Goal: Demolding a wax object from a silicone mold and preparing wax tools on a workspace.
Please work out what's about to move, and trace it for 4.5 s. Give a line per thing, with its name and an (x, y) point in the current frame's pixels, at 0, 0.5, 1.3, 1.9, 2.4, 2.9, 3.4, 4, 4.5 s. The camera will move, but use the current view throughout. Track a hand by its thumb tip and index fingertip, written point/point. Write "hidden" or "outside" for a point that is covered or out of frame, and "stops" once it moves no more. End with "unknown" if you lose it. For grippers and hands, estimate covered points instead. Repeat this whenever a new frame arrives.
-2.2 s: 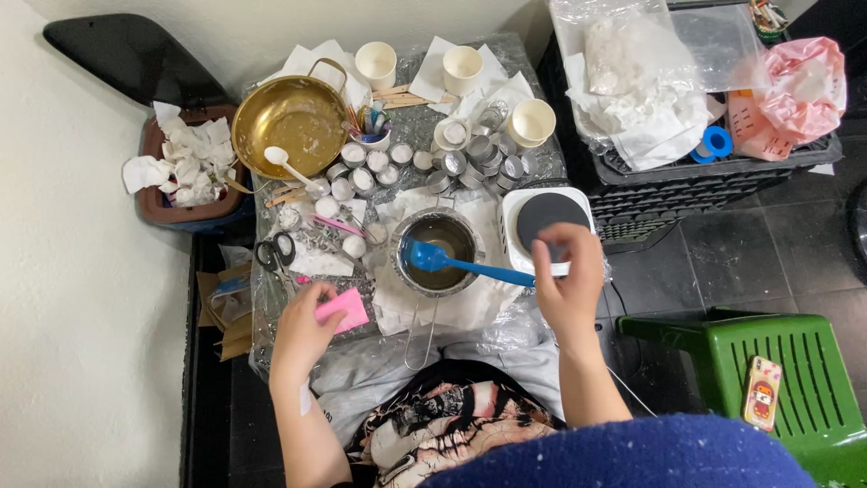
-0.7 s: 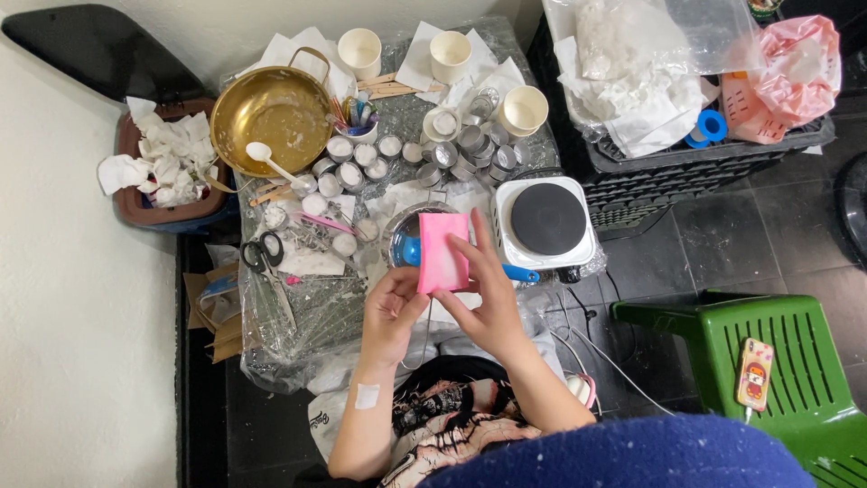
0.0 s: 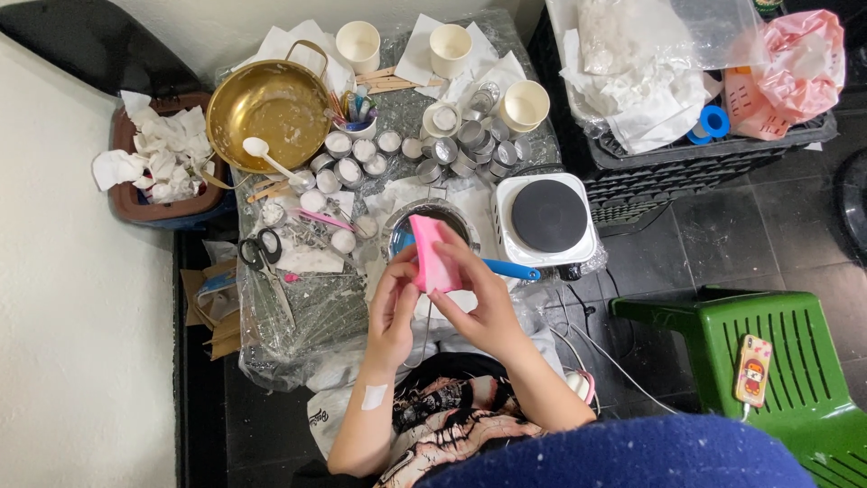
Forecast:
pink silicone alphabet mold: (435, 255) (429, 257) (432, 265) (431, 251) (423, 259) (413, 253) (417, 252) (426, 263) (430, 271)
white textured wax piece: (443, 268) (425, 272) (444, 276) (437, 270) (430, 267) (424, 265) (431, 262) (413, 269) (425, 277)
left hand: (413, 283)/(419, 275) (402, 280)/(397, 262) (432, 289)/(428, 274) (423, 286)/(416, 268) (435, 287)/(422, 269) (409, 280)/(403, 264) (413, 282)/(406, 261) (385, 279)/(390, 251) (419, 287)/(405, 262)
right hand: (430, 295)/(437, 245) (430, 302)/(447, 240) (441, 302)/(439, 241) (439, 289)/(439, 239) (442, 285)/(436, 247) (428, 301)/(429, 245) (435, 295)/(435, 244) (461, 270)/(459, 230) (465, 269)/(462, 258)

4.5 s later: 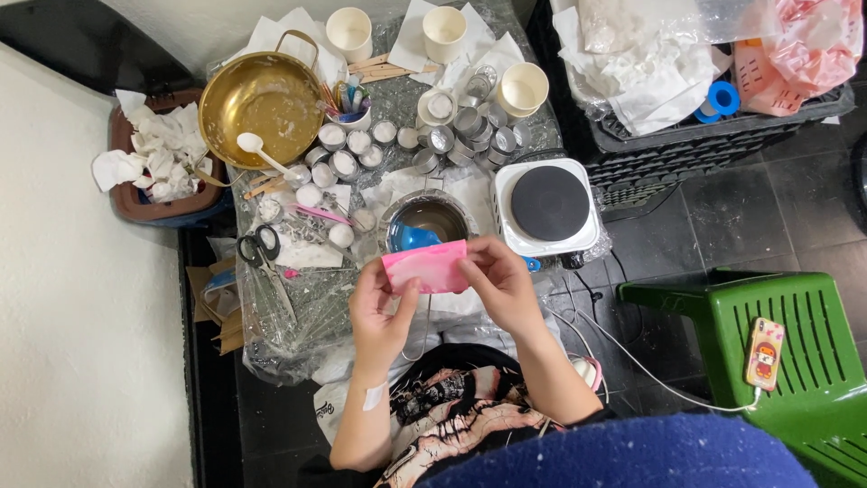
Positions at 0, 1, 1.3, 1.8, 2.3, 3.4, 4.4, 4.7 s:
pink silicone alphabet mold: (427, 267) (431, 278) (425, 275) (430, 284) (430, 294) (443, 246) (446, 252) (451, 245)
white textured wax piece: (421, 272) (427, 283) (423, 279) (427, 288) (427, 301) (418, 267) (408, 245) (391, 239)
left hand: (415, 283)/(401, 257) (430, 284)/(411, 233) (432, 280)/(406, 231) (440, 294)/(415, 238) (438, 312)/(413, 245) (427, 270)/(422, 237) (409, 268)/(410, 249) (381, 259)/(390, 244)
right hand: (463, 264)/(460, 252) (457, 267)/(443, 266) (460, 270)/(461, 234) (460, 279)/(452, 265) (454, 292)/(444, 280) (451, 275)/(445, 257) (469, 264)/(461, 253) (478, 257)/(471, 247)

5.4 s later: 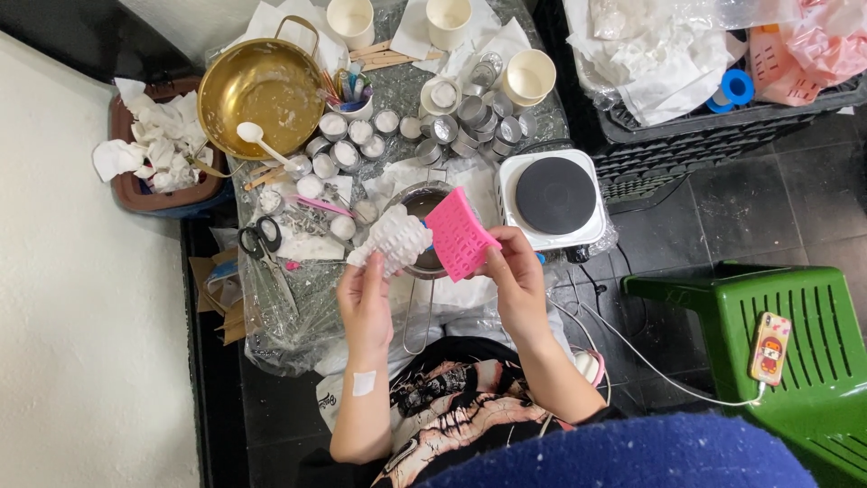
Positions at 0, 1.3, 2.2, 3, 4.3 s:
white textured wax piece: (393, 239) (422, 249) (297, 309) (281, 292) (264, 248)
left hand: (376, 260)/(383, 246) (422, 275)/(405, 248) (282, 297)/(274, 287) (277, 270)/(275, 262) (244, 230)/(234, 223)
right hand: (491, 248)/(482, 237) (461, 260)/(465, 247) (498, 256)/(494, 247) (498, 254)/(491, 248) (503, 250)/(496, 245)

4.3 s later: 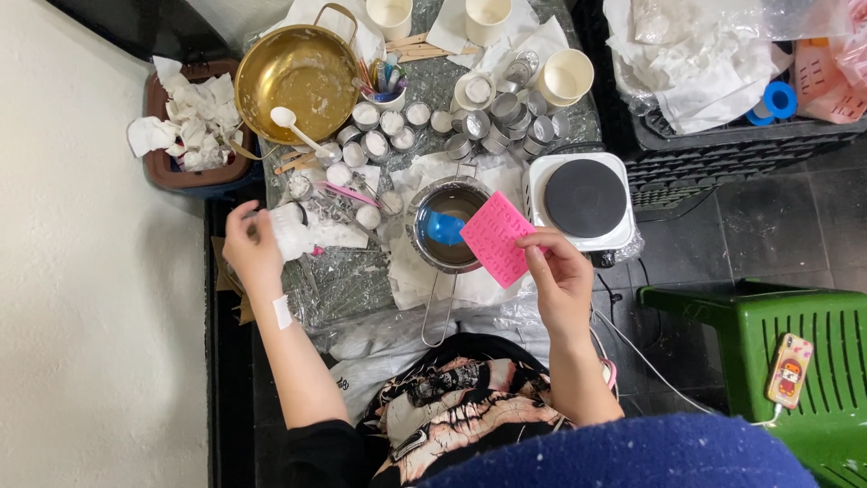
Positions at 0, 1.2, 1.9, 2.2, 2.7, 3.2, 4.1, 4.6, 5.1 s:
pink silicone alphabet mold: (500, 239) (489, 242) (415, 252) (406, 235) (435, 234) (437, 230) (351, 286) (357, 285) (354, 280)
blue silicone spatula: (450, 230) (450, 230) (450, 230) (483, 239) (549, 255) (549, 255) (511, 237) (486, 236) (499, 246)
left hand: (269, 213)/(260, 205) (329, 227)/(285, 200) (402, 263)/(404, 238) (405, 265)/(389, 224) (425, 270)/(409, 222) (425, 257)/(418, 225) (339, 299)/(335, 272) (345, 296)/(337, 269) (340, 290)/(333, 265)
right hand: (528, 250)/(522, 244) (510, 256)/(509, 245) (479, 261)/(483, 239) (496, 237)/(484, 214) (470, 248)/(476, 213) (480, 243)/(478, 216) (532, 246)/(551, 215) (503, 248)/(506, 227) (541, 278)/(550, 281)

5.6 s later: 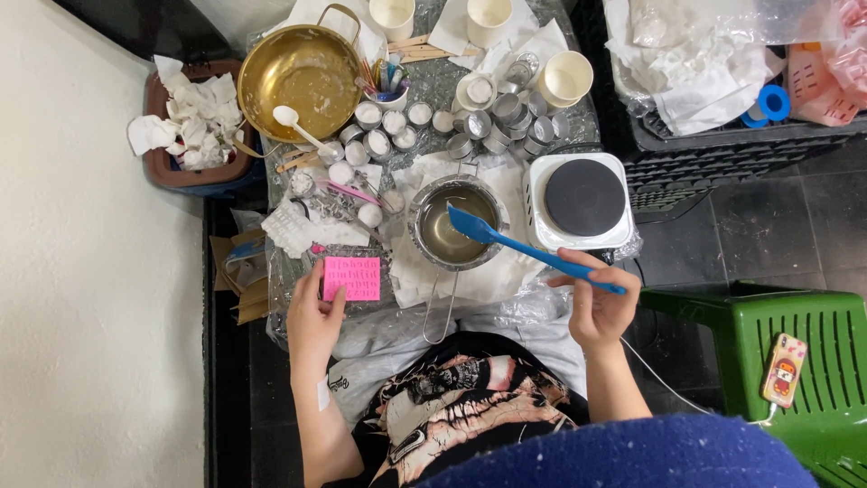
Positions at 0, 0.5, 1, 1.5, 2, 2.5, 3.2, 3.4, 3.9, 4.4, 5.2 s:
blue silicone spatula: (532, 252) (523, 245) (539, 238) (549, 249) (548, 249) (550, 248) (553, 246) (559, 251) (553, 261) (559, 256) (330, 107)
left hand: (342, 291)/(320, 261) (399, 289)/(390, 261) (404, 289)/(398, 264) (374, 298)/(357, 272) (387, 296)/(362, 270) (395, 293)/(370, 263) (402, 295)/(389, 268) (411, 298)/(397, 270) (438, 308)/(433, 287) (436, 308)/(431, 288) (357, 253)/(350, 233)
right hand: (584, 276)/(598, 269) (557, 247)/(569, 243) (603, 240)/(606, 237) (597, 265)/(604, 260) (602, 269)/(610, 262) (603, 272)/(612, 265) (617, 258)/(617, 251) (628, 277)/(627, 269) (595, 288)/(604, 279) (605, 271)/(609, 267) (349, 132)/(334, 121)

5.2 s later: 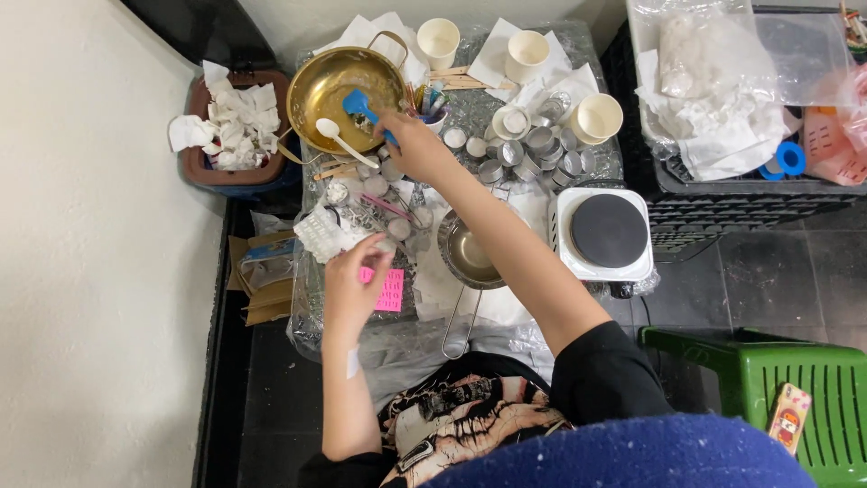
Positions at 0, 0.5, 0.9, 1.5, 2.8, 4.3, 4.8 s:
white long-handled plastic spoon: (347, 146) (357, 132) (440, 164) (539, 254) (532, 260) (434, 278) (434, 277)
left hand: (392, 256)/(387, 237) (365, 260)/(357, 242) (380, 258)/(375, 240) (379, 284)/(371, 266) (469, 315)/(467, 299) (282, 310)/(301, 256) (278, 311)/(301, 259)
right hand: (391, 144)/(380, 132) (358, 136)/(350, 125) (492, 158)/(480, 155) (584, 263)/(569, 262) (581, 271)/(571, 271) (473, 277)/(466, 275) (471, 277)/(464, 275)

